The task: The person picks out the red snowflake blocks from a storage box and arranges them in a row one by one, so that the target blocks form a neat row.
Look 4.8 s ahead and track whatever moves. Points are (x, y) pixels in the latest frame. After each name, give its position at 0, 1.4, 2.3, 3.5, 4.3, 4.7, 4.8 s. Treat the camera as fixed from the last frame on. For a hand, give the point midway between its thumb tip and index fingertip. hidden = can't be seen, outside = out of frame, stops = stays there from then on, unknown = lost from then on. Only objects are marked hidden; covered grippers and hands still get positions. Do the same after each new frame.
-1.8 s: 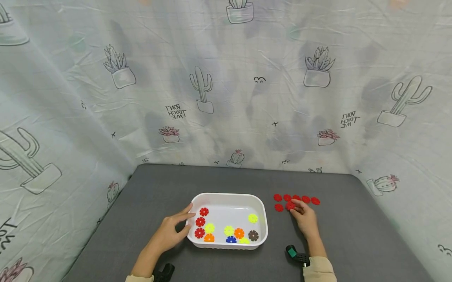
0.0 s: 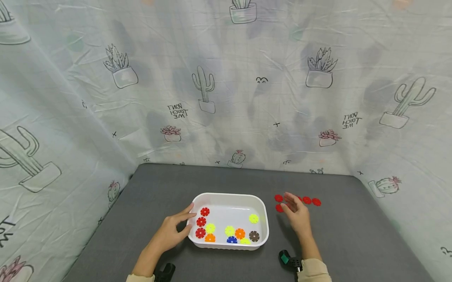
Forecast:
right hand: (282, 200) (202, 198) (199, 205) (203, 213) (204, 214) (205, 210) (205, 209)

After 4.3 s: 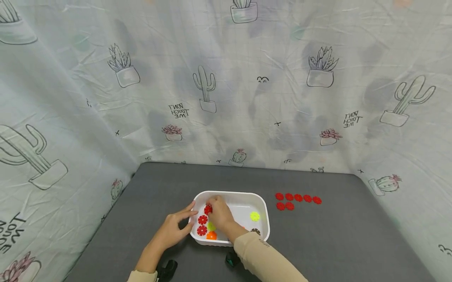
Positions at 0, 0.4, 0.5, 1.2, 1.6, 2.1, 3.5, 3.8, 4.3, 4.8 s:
red snowflake block: (208, 209) (211, 207) (210, 205) (212, 201) (229, 199) (258, 194) (301, 203) (300, 204) stops
right hand: (205, 212) (206, 209) (205, 207) (210, 202) (227, 200) (258, 196) (302, 204) stops

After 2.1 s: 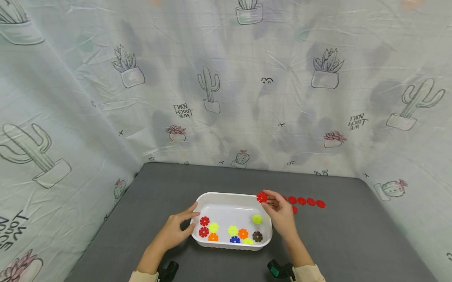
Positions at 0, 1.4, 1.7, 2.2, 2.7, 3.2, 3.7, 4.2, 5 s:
red snowflake block: (262, 197) (305, 206) (304, 208) stops
right hand: (262, 199) (305, 207) (305, 209) (307, 210) (308, 208) (299, 203) (275, 200) (231, 204) (202, 204)

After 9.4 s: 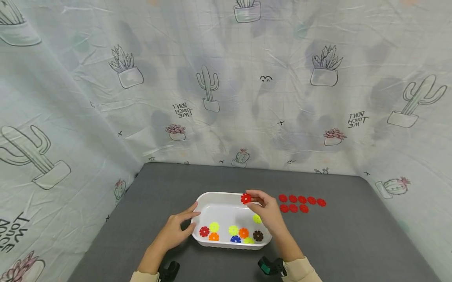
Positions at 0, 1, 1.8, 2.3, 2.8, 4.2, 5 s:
red snowflake block: (246, 199) (304, 191) (316, 202) (315, 207) stops
right hand: (245, 200) (305, 191) (318, 205) (317, 207) (318, 208) (291, 193) (239, 200)

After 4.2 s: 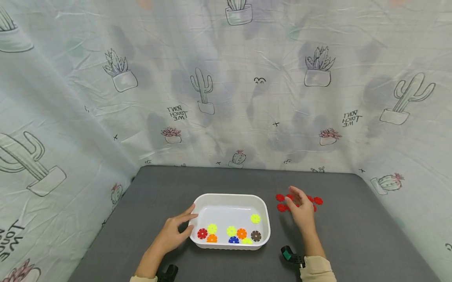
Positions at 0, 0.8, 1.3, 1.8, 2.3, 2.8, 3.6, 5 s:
right hand: (286, 194) (234, 202) (205, 208) (200, 218) (198, 230) (199, 234) (198, 236) (198, 231)

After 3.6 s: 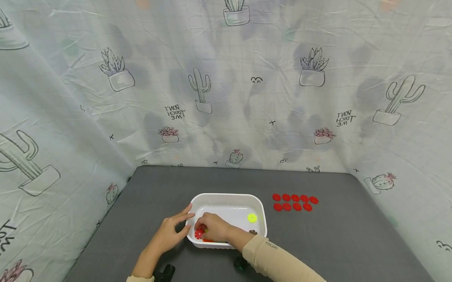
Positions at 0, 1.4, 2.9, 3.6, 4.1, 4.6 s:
red snowflake block: (199, 233) (199, 228) (256, 201) (307, 198) (319, 206) (317, 207)
right hand: (195, 236) (195, 231) (257, 201) (310, 199) (320, 207) (320, 209)

